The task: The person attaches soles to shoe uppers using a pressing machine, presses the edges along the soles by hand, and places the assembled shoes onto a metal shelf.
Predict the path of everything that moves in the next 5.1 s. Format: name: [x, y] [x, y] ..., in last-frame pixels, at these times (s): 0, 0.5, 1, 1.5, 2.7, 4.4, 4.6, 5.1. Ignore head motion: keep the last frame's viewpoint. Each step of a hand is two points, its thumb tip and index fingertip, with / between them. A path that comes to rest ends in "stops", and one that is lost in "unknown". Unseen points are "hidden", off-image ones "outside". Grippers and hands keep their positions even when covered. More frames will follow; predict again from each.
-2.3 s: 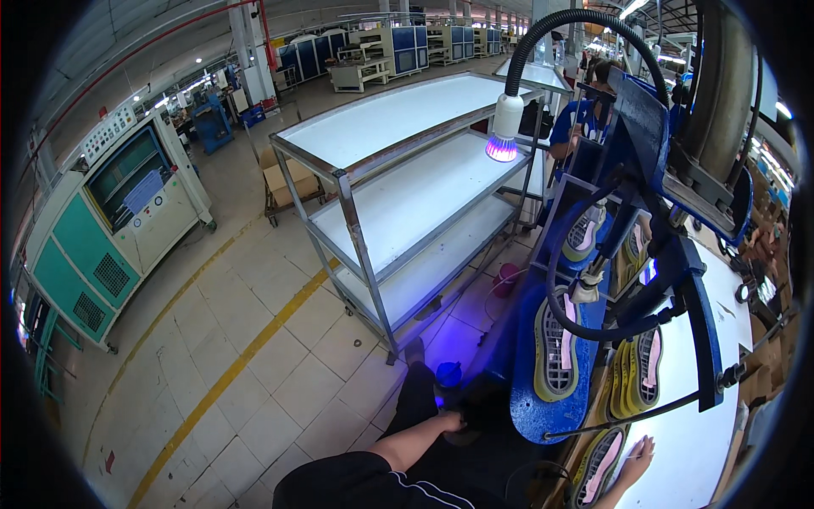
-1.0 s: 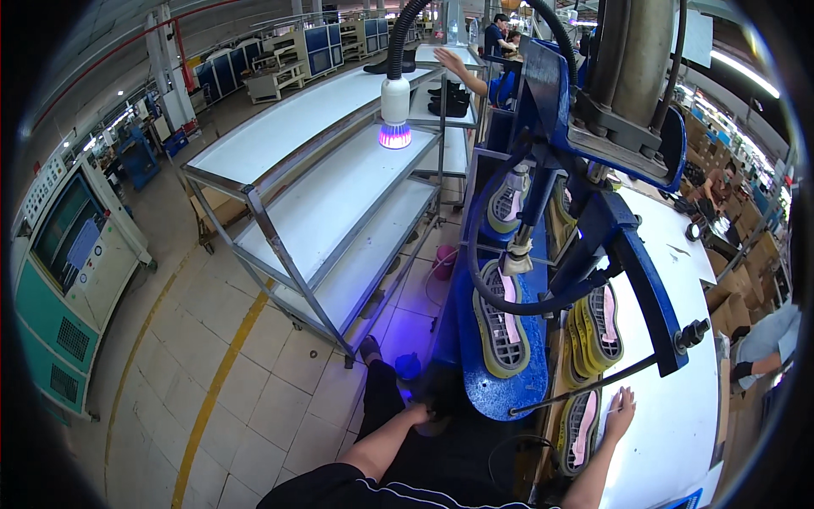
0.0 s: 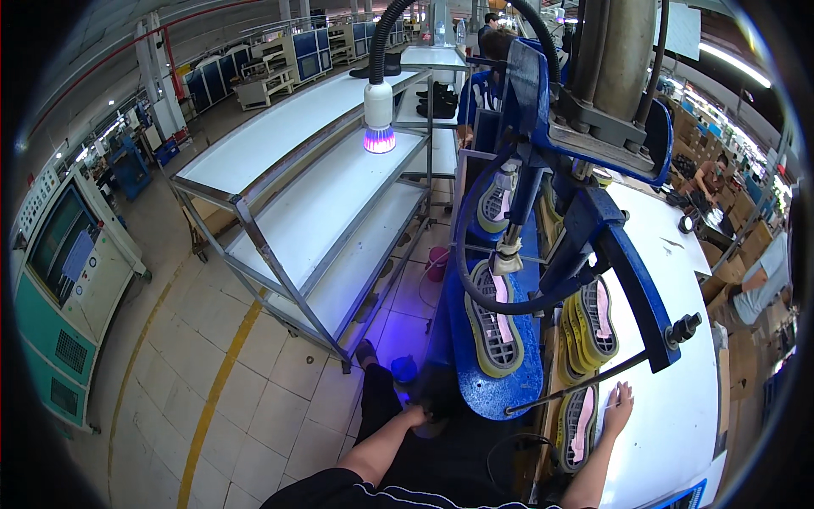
thin silver marking pen: [617, 400] [616, 399] [616, 399] [614, 399] [613, 399] [652, 493] [638, 497] [609, 504]
right hand: [616, 392]/[620, 385] [615, 392]/[619, 385] [614, 392]/[619, 385] [614, 392]/[617, 385] [609, 392]/[615, 384] [668, 470]/[668, 469] [649, 487]/[657, 477] outside/[633, 487]

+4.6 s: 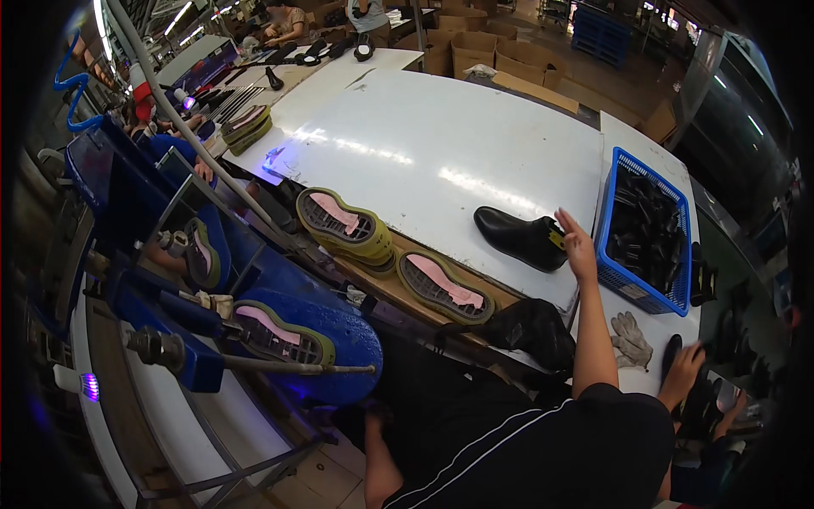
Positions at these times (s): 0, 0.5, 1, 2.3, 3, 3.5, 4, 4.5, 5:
black ankle boot on a yellow-green last: [521, 239] [522, 247] [528, 237] [279, 325] [283, 337] [284, 332] [285, 336] [281, 334] [273, 339]
thin silver marking pen: [576, 242] [562, 274] hidden hidden hidden [312, 349] [316, 349] [319, 349] [310, 354]
left hand: [377, 397]/[383, 404] [377, 396]/[384, 407] [371, 397]/[376, 401] [344, 354]/[293, 364] [304, 368]/[270, 368] [240, 302]/[235, 298] [240, 308]/[237, 303] [232, 302]/[225, 294] [232, 320]/[229, 320]
right hand: [571, 229]/[566, 211] [573, 280]/[561, 238] [537, 249]/[543, 242] [283, 345]/[279, 329] [298, 359]/[279, 314] [295, 360]/[276, 331] [306, 349]/[284, 311] [300, 357]/[286, 328] [295, 358]/[286, 328]

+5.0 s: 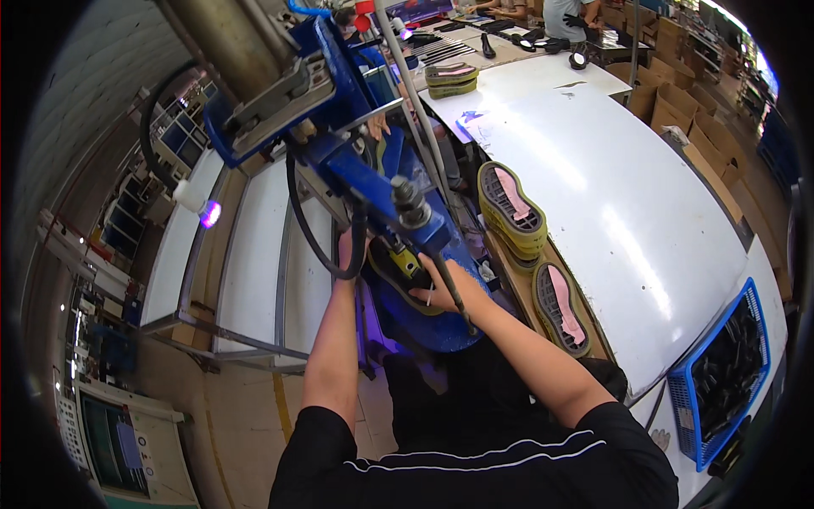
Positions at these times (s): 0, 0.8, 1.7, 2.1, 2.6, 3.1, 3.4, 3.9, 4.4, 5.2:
black ankle boot on a yellow-green last: [397, 265] [399, 270] [406, 282] [408, 274] [406, 272] [409, 267] [416, 264] [420, 273] [400, 273] [401, 270]
olive-edged sole with pink strip: [394, 284] [394, 284] [394, 284] [405, 289] [405, 290] [404, 292] [413, 293] [413, 297] [402, 292] [408, 290]
thin silver marking pen: [430, 294] hidden hidden [527, 334] [468, 272] [471, 270] [488, 258] [488, 252] [464, 274] [459, 266]
left hand: [373, 230]/[370, 229] [349, 222]/[371, 237] [362, 221]/[375, 234] [348, 258]/[353, 269] [340, 271]/[354, 281] [339, 280]/[352, 282] [351, 319]/[371, 326] [368, 336]/[387, 338] [338, 277]/[351, 278] [337, 276]/[350, 278]
right hand: [415, 290]/[424, 262] [418, 295]/[426, 255] [540, 276]/[516, 268] [539, 310]/[529, 294] [482, 280]/[473, 269] [486, 279]/[476, 268] [497, 263]/[489, 256] [500, 255]/[492, 249] [483, 282]/[471, 270] [474, 275]/[463, 265]

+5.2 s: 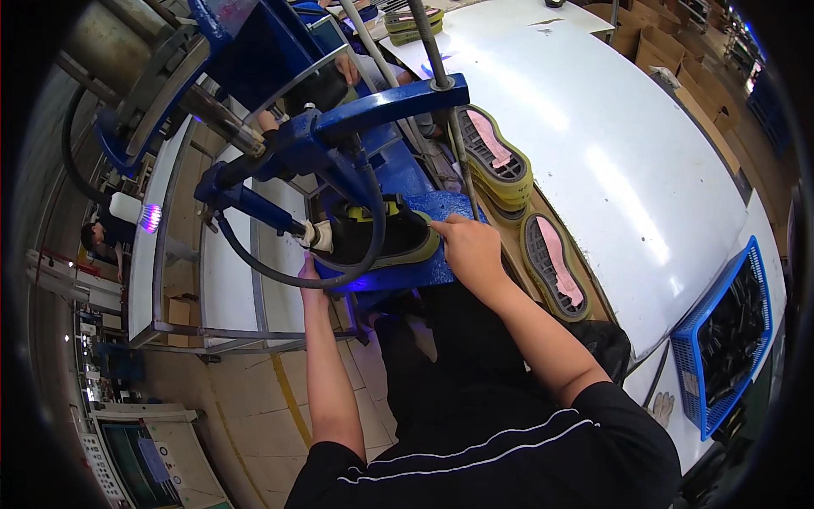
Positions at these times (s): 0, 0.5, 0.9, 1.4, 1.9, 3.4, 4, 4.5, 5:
black ankle boot on a yellow-green last: [371, 234] [372, 230] [373, 234] [376, 241] [394, 242] [403, 228] [380, 227] [379, 242] [374, 246]
olive-edged sole with pink strip: [378, 260] [378, 258] [388, 264] [398, 257] [394, 275] [408, 251] [394, 242] [390, 251] [379, 257]
thin silver marking pen: [432, 227] [432, 222] [426, 205] [406, 215] [447, 239] [472, 227] [443, 185] [397, 189] hidden
left hand: [305, 250]/[320, 249] [308, 257]/[321, 252] [330, 303]/[345, 305] [423, 326]/[436, 322] [484, 277]/[504, 279] [311, 247]/[323, 250] [351, 320]/[366, 325] [442, 314]/[464, 309] [454, 307]/[479, 303]
right hand: [450, 235]/[436, 225] [451, 230]/[437, 219] [444, 216]/[429, 204] [422, 218]/[408, 213] [469, 240]/[448, 236] [490, 237]/[473, 225] [458, 194]/[442, 183] [416, 193]/[399, 187] [416, 218]/[401, 214]

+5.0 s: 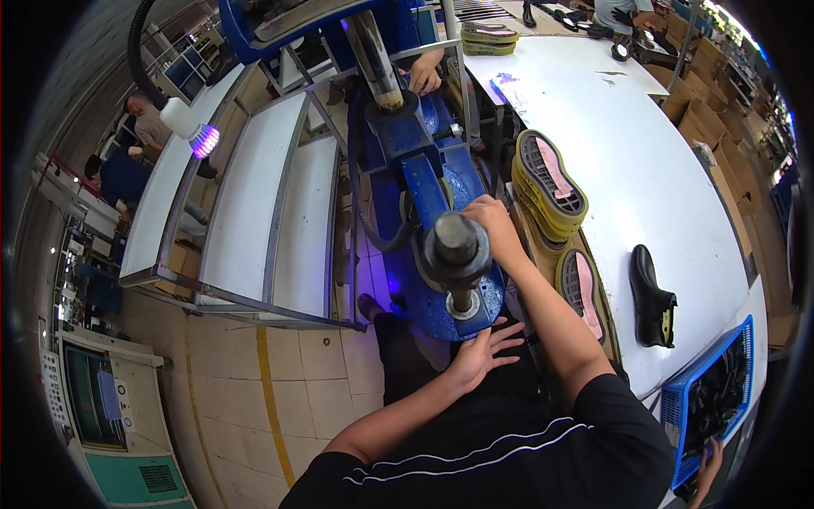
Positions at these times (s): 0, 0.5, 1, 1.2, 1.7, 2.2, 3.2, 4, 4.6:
black ankle boot on a yellow-green last: [439, 241] [434, 244] [429, 246] [429, 246] [429, 246] [425, 236] [298, 279] [252, 232] [139, 191]
olive-edged sole with pink strip: [442, 252] [428, 254] [414, 256] [414, 256] [414, 256] [414, 256] [414, 256] [414, 256] hidden
thin silver marking pen: hidden hidden hidden [467, 315] [515, 287] [508, 283] [493, 273] [343, 317] hidden
left hand: [485, 320]/[507, 321] [483, 322]/[508, 323] [488, 322]/[508, 321] [486, 320]/[507, 319] [492, 310]/[514, 312] [444, 328]/[460, 357] [295, 279]/[312, 234] [241, 238]/[257, 214] [194, 263]/[199, 274]
right hand: [470, 226]/[457, 218] [481, 266]/[467, 251] [474, 293]/[469, 274] [470, 304]/[460, 293] [523, 268]/[518, 252] [443, 269]/[473, 208] [498, 247]/[468, 229] [302, 306]/[311, 244] [133, 185]/[142, 174]

